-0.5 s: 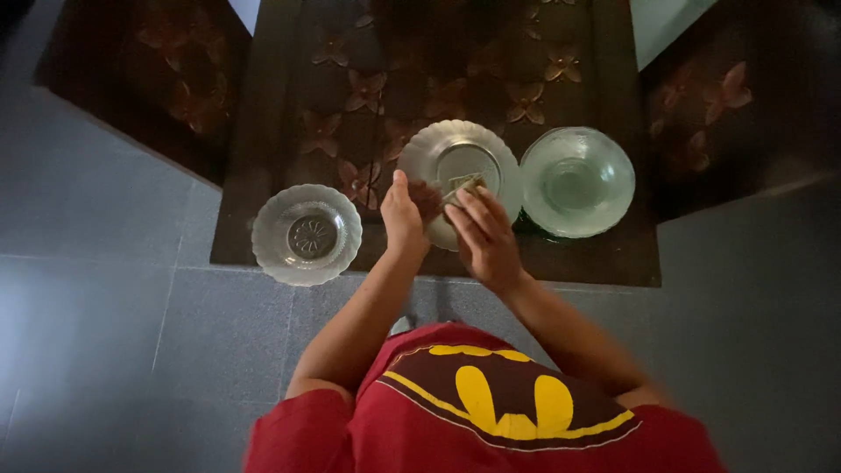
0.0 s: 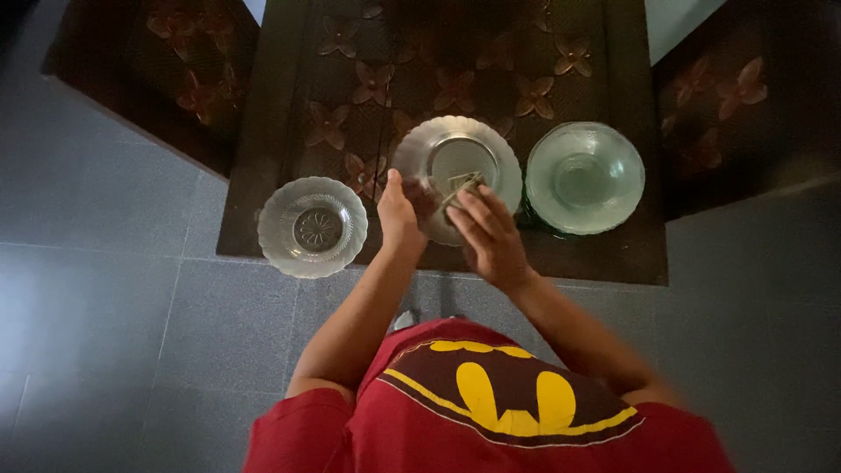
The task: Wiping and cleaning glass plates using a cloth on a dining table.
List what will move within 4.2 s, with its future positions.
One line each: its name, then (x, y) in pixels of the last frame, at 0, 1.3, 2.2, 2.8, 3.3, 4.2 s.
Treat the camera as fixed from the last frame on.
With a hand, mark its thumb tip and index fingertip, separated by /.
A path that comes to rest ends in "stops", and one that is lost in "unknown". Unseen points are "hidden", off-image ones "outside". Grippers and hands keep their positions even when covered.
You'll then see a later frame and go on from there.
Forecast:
clear scalloped glass plate: (455, 179) (453, 177) (459, 188) (460, 181) (452, 179) (368, 216)
small olive wiping cloth: (463, 191) (462, 189) (480, 174) (460, 202) (497, 183) (436, 198)
left hand: (406, 153)/(407, 159) (391, 166)/(395, 166) (400, 182)/(403, 173) (409, 163)/(410, 168) (396, 173)/(414, 174) (330, 270)/(363, 246)
right hand: (464, 226)/(452, 208) (453, 222)/(446, 205) (470, 193)/(463, 177) (449, 241)/(442, 227) (498, 199)/(490, 175) (421, 211)/(423, 195)

